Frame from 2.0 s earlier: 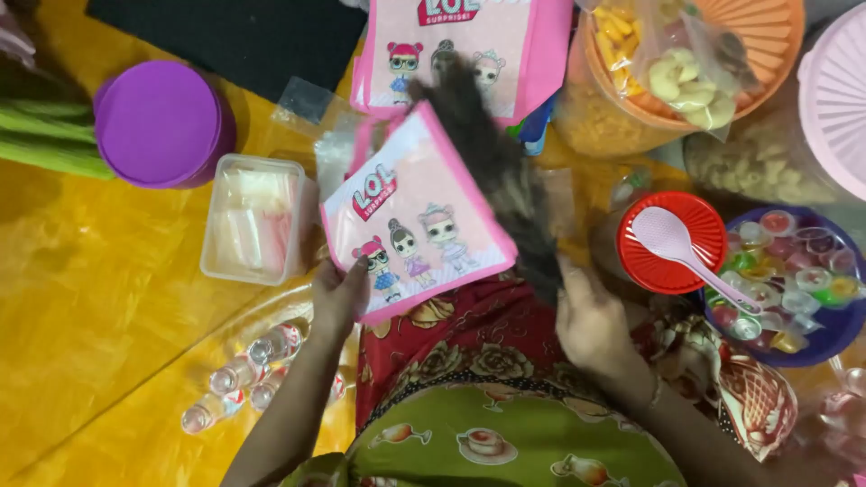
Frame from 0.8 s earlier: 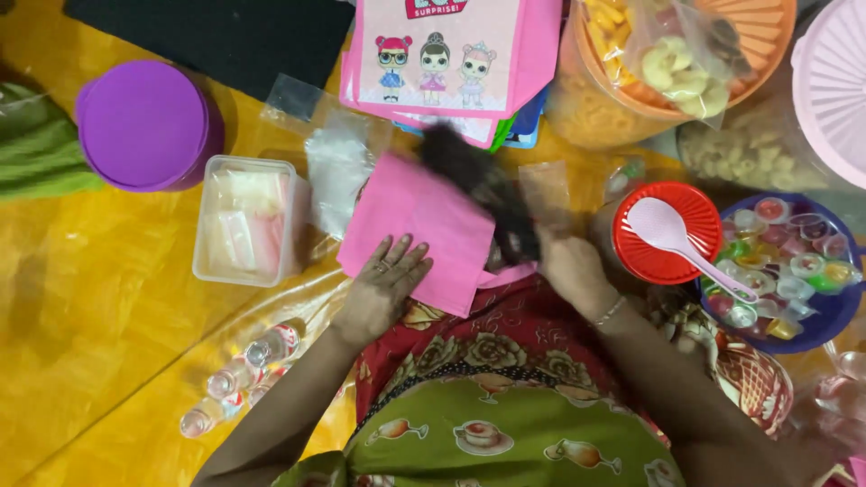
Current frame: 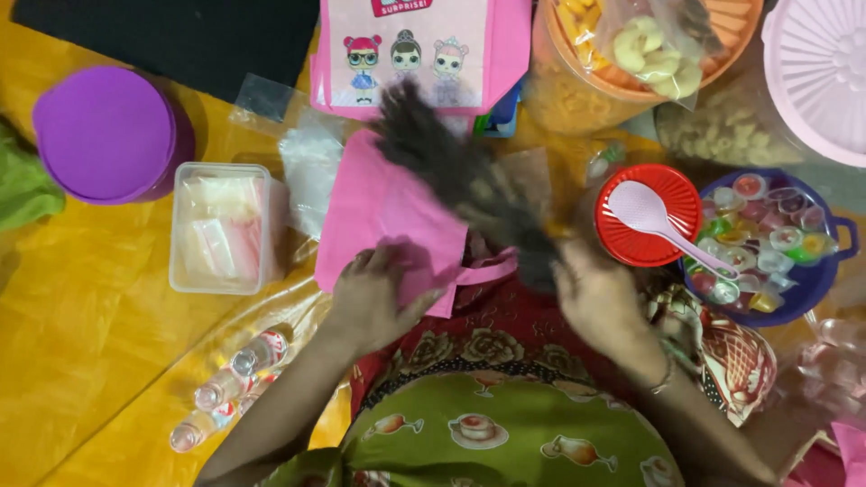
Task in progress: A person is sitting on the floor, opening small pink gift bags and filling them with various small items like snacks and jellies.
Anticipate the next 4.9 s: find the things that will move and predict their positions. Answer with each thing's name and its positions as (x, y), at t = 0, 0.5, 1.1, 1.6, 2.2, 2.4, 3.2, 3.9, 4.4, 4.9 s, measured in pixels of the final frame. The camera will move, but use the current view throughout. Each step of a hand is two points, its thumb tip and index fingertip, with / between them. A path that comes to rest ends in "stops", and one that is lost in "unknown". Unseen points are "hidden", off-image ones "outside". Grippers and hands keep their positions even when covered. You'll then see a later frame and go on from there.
pink LOL Surprise gift bag: (395, 223) (390, 218) (385, 186) (413, 222) (409, 238) (412, 253) (435, 168) (420, 170) (458, 239) (434, 245)
dark feather duster: (460, 179) (497, 205) (615, 127) (496, 183) (447, 167) (381, 154) (541, 65) (517, 67) (375, 107) (401, 97)
left hand: (442, 295)/(416, 274) (449, 287)/(429, 253) (362, 223)/(355, 190) (395, 261)/(380, 226) (402, 268)/(409, 252) (421, 274)/(428, 257) (343, 237)/(342, 237) (286, 204)/(277, 189) (407, 265)/(394, 180) (368, 197)/(360, 169)
right hand: (552, 266)/(554, 257) (571, 267)/(570, 251) (673, 264)/(672, 262) (567, 252)/(566, 241) (522, 257)/(528, 248) (465, 272)/(484, 227) (546, 183)/(548, 172) (554, 195)/(564, 196) (516, 203)/(511, 195) (533, 190)/(528, 181)

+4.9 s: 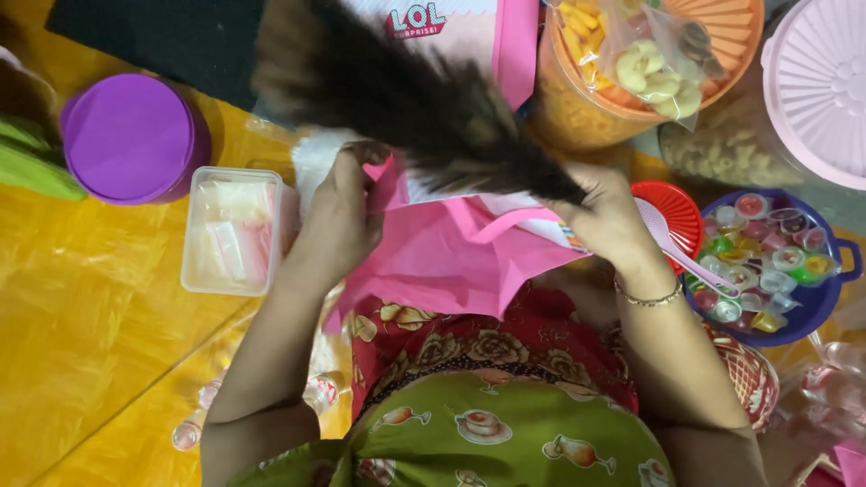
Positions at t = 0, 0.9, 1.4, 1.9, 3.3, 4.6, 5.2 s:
pink LOL Surprise gift bag: (440, 250) (432, 132) (413, 188) (345, 203) (418, 272) (415, 247) (480, 199)
dark feather duster: (413, 108) (500, 209) (523, 234) (539, 244) (476, 184) (506, 188) (574, 238)
left hand: (377, 202)/(371, 175) (346, 176)/(386, 73) (470, 247)/(508, 209) (500, 267)/(526, 252) (448, 339)/(453, 305) (343, 272)/(352, 270) (364, 202)/(368, 224)
right hand: (537, 201)/(533, 191) (616, 310)/(607, 257) (517, 255)/(512, 220) (515, 247)/(512, 235) (616, 337)/(625, 292) (551, 275)/(548, 254) (571, 318)/(582, 281)

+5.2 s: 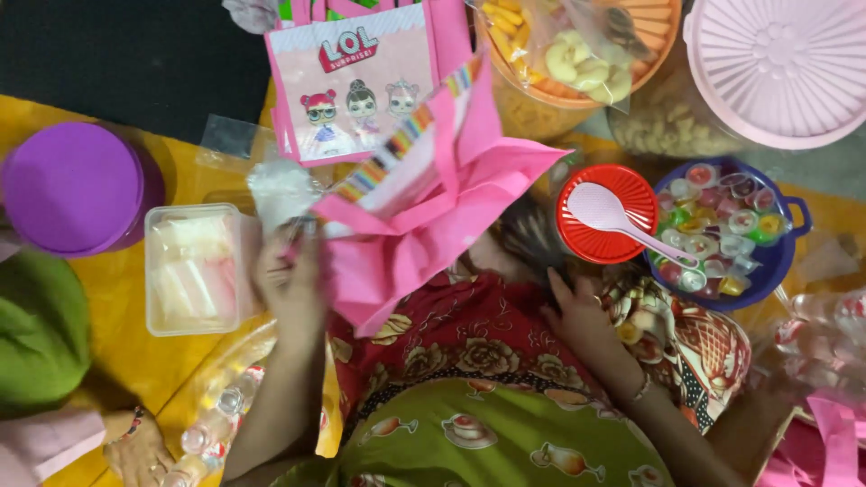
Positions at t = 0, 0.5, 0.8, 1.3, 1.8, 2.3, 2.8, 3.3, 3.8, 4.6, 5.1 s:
pink LOL Surprise gift bag: (426, 210) (479, 239) (463, 251) (464, 253) (467, 269) (433, 277) (449, 202) (419, 201) (421, 235) (460, 191) (485, 196)
dark feather duster: (530, 233) (545, 242) (566, 257) stops
left hand: (309, 228)/(316, 249) (398, 236)/(401, 250) (406, 244)/(405, 245) (365, 278)/(365, 217) (433, 226)/(400, 171) (415, 262)/(405, 265) (423, 215)/(420, 207) (407, 210)/(404, 198) (402, 206)/(400, 164) (388, 114)/(390, 129) (463, 143)/(455, 144)
right hand: (546, 309)/(551, 271) (484, 283)/(481, 244) (508, 264)/(506, 255) (533, 201)/(527, 179) (458, 152)/(437, 122) (464, 186)/(467, 141) (445, 258)/(449, 241) (446, 240)/(452, 241) (420, 227)/(428, 238) (537, 306)/(543, 270) (540, 341)/(535, 271)

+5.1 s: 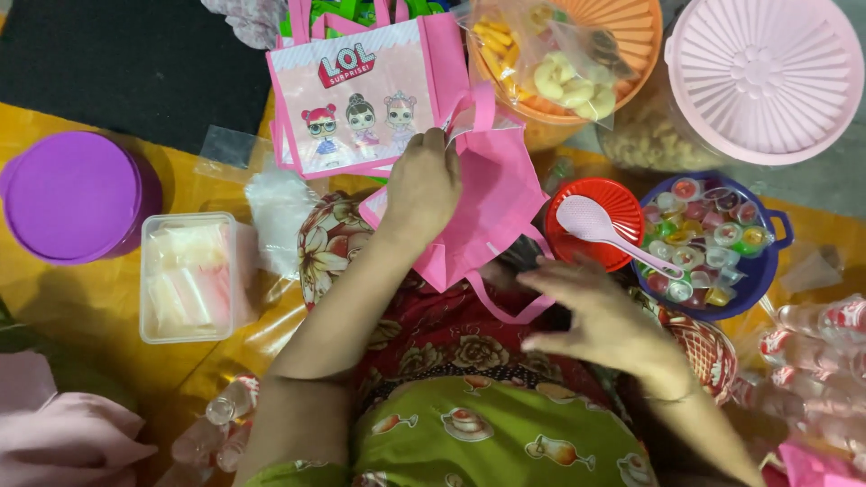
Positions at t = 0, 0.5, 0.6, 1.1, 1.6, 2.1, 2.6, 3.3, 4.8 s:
pink LOL Surprise gift bag: (474, 203) (482, 208) (481, 209) (487, 213) (484, 215) (484, 216) (477, 223) (473, 216) (425, 243)
clear packet of pale curved snacks: (572, 85) (555, 74) (555, 71) (606, 67) (583, 65) (547, 96) (547, 96) (547, 96) hidden
clear packet of dark brown snacks: (605, 51) (603, 39) (604, 36) (616, 35) (632, 33) (653, 31) (497, 216) (473, 204) (453, 214)
left hand: (452, 151)/(445, 152) (441, 149)/(444, 140) (439, 148)/(444, 143) (447, 143)/(451, 154) (447, 149)/(446, 167) (449, 145)/(448, 162) (465, 151)/(467, 157) (457, 150)/(456, 147) (387, 177)/(389, 176)
right hand: (527, 344)/(521, 275) (550, 107)/(572, 55) (556, 102)/(571, 47) (617, 63)/(613, 39) (594, 48)/(615, 64) (741, 6)/outside (507, 236)/(500, 228) (475, 215)/(469, 218) (494, 173)/(503, 169)

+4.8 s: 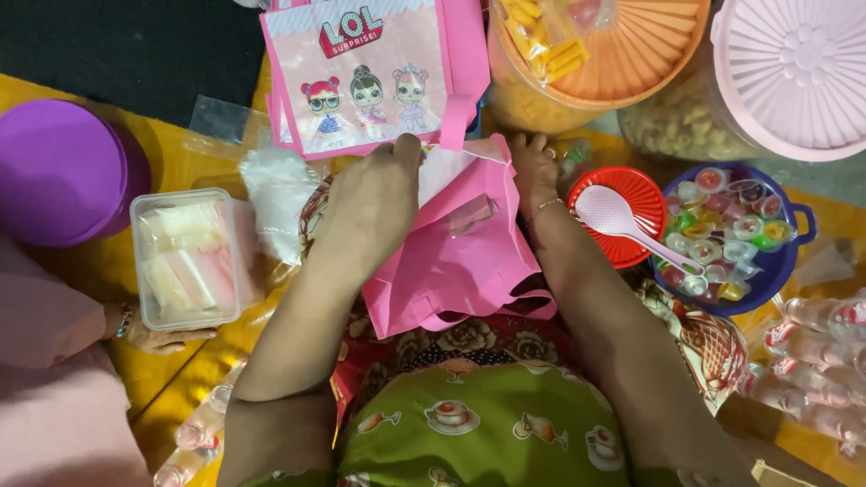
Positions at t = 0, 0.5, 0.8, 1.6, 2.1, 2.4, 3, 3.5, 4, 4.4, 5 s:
pink LOL Surprise gift bag: (449, 241) (440, 209) (436, 244) (490, 217) (494, 208) (482, 186) (497, 170) (479, 162) (491, 165) (485, 177) (468, 163)
clear packet of pale curved snacks: hidden hidden (569, 181) (521, 251) (545, 181) (488, 174) (486, 152) (485, 137) (497, 148) (496, 148) (483, 137)
left hand: (409, 168)/(411, 166) (394, 156)/(388, 162) (391, 167)/(379, 174) (443, 141)/(468, 128) (491, 115)/(480, 132) (502, 105)/(486, 114) (465, 144)/(496, 127) (470, 225)/(481, 190) (460, 220)/(457, 219) (476, 260)/(449, 266) (448, 258)/(448, 242)
right hand: (511, 155)/(521, 150) (508, 139)/(518, 147) (557, 167)/(563, 180) (505, 269)/(501, 249) (542, 203)/(541, 162) (493, 182)/(475, 171) (486, 138)/(495, 130) (481, 142)/(505, 132) (516, 168)/(517, 159) (502, 165)/(499, 163) (474, 189)/(480, 162)

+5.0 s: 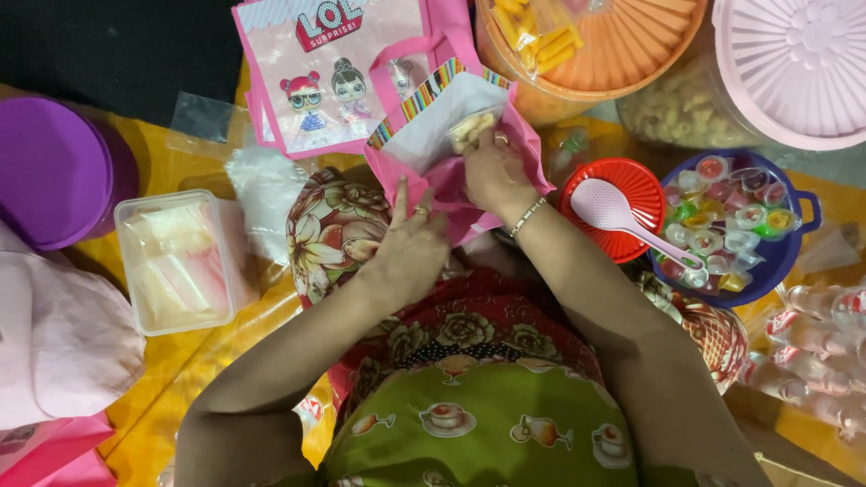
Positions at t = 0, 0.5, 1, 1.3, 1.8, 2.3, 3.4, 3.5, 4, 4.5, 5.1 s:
pink LOL Surprise gift bag: (457, 160) (457, 162) (464, 171) (456, 160) (461, 161) (458, 165) (454, 166) (454, 165) (466, 175) stops
clear packet of orange stick snacks: (536, 37) (536, 37) (536, 37) (536, 37) (510, 7) (603, 8) (448, 199) (455, 196) stops
clear packet of colorful jelly cups: (585, 5) (585, 5) (585, 5) (585, 5) (585, 5) (585, 5) (585, 5) (585, 5) (585, 5) outside (592, 77)
left hand: (438, 262)/(437, 244) (432, 239)/(439, 223) (450, 293)/(450, 252) (472, 245)/(438, 236) (423, 268)/(473, 233) (455, 273)/(503, 233) (443, 261)/(438, 251) (436, 252)/(434, 246) (453, 221)/(464, 202) (434, 238)/(448, 210) (452, 237)/(455, 217)
right hand: (466, 185)/(471, 157) (476, 180)/(461, 148) (470, 179)/(471, 161) (474, 167)/(488, 163) (496, 4)/outside outside (472, 206)/(467, 195) (479, 205)/(473, 192) (465, 208)/(458, 193) (534, 16)/outside (627, 27)/(608, 10)

